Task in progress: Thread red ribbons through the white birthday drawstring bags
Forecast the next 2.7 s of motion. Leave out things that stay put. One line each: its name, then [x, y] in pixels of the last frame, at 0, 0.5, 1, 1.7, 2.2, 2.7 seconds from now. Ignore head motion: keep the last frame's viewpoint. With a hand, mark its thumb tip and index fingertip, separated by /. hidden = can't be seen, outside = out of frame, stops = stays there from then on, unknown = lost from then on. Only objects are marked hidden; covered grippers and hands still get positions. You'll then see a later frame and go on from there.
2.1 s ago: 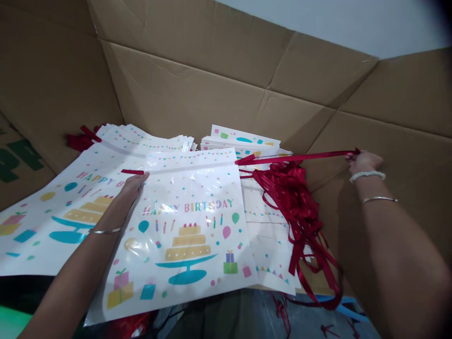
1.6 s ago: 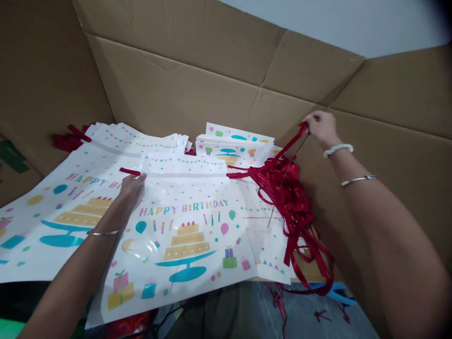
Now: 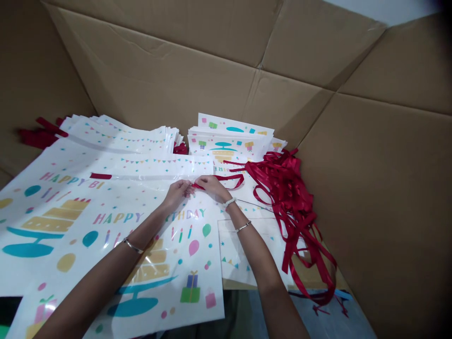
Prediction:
white birthday drawstring bag: [138, 243] [137, 239] [125, 234] [123, 236] stops
red ribbon: [225, 181] [213, 178] [221, 187] [218, 188] [220, 185] hidden
left hand: [192, 180]/[191, 186] [200, 191]/[202, 184] [198, 202]/[204, 191] [202, 201]/[206, 188] [206, 198]/[208, 186] [206, 197]/[208, 185]
right hand: [197, 182]/[197, 188] [207, 179]/[209, 181] [221, 188]/[223, 190] [209, 181]/[213, 185] [224, 191]/[225, 189] unknown

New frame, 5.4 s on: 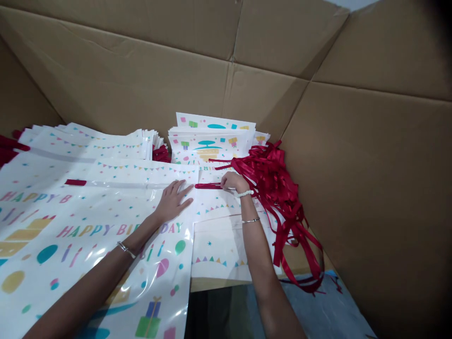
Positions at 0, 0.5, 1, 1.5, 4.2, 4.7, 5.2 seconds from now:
left hand: [191, 199]/[193, 186] [191, 199]/[192, 186] [190, 198]/[192, 186] [192, 200]/[195, 193] [201, 191]/[201, 189] [200, 192]/[199, 188] [194, 191]/[194, 187]

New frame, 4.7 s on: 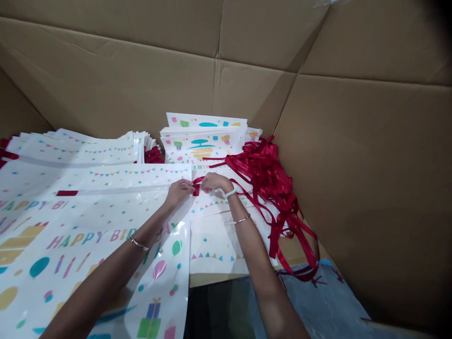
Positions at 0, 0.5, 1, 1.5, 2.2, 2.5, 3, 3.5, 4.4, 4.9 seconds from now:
red ribbon: [198, 184] [198, 184] [195, 187] [197, 187] [196, 182] [196, 182] [196, 183] [191, 186] stops
left hand: [194, 190]/[192, 186] [187, 189]/[188, 186] [186, 190]/[186, 193] [188, 192]/[188, 191] [186, 190]/[189, 188] [185, 192]/[190, 188] [185, 194]/[190, 190] [185, 192]/[190, 187] [185, 190]/[187, 193] [185, 191]/[186, 193]
right hand: [203, 186]/[209, 192] [194, 195]/[195, 200] [188, 200]/[188, 203] [210, 189]/[209, 184] [215, 188]/[213, 189] [212, 188]/[209, 189] [209, 196]/[217, 182] [188, 196]/[195, 180] [191, 197]/[187, 199] [185, 198]/[185, 204]

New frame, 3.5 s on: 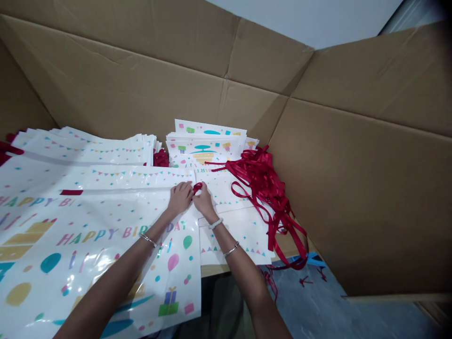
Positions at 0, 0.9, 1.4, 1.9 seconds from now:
right hand: [195, 196]/[200, 182] [198, 197]/[194, 198] [192, 197]/[193, 202] [192, 197]/[192, 204]

